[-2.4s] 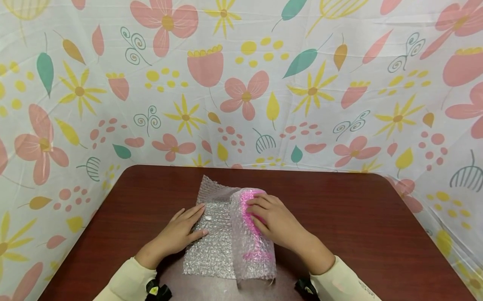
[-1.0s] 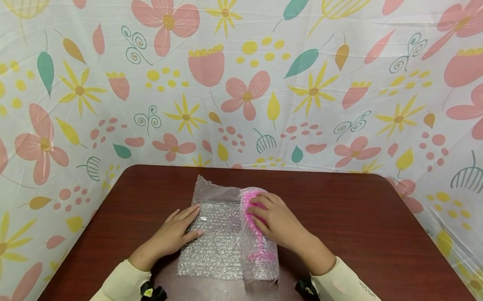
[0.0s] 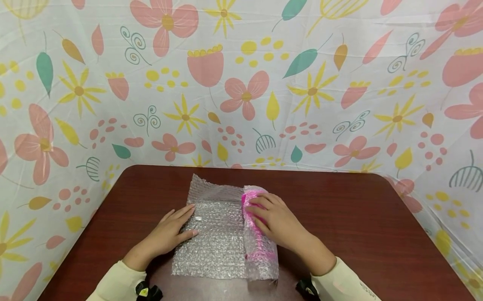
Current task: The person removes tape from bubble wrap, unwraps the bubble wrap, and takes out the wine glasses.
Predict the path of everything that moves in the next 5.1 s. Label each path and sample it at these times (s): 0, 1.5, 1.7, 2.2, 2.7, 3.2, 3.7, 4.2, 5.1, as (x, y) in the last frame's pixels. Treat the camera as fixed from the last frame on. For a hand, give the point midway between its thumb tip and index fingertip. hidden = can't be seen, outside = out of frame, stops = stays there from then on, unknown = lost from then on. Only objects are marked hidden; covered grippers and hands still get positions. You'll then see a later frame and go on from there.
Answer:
pink plastic wine glass: (257, 221) (258, 220) (258, 219) (259, 219) (260, 219) (261, 219) (262, 219) (264, 219) (274, 218)
right hand: (257, 214) (262, 216) (262, 217) (264, 216) (266, 217) (268, 216) (269, 216) (271, 213) (283, 214)

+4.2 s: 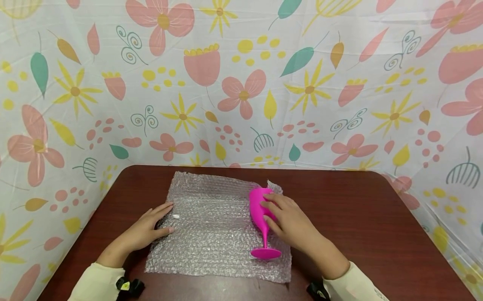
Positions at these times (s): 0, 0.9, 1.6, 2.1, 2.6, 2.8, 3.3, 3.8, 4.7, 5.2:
pink plastic wine glass: (263, 217) (273, 217) (281, 218) (279, 218) (274, 209) (270, 210) (287, 191) (322, 174) (320, 176) (318, 177)
right hand: (269, 212) (281, 213) (293, 214) (293, 217) (289, 221) (288, 223) (298, 210) (319, 188) stops

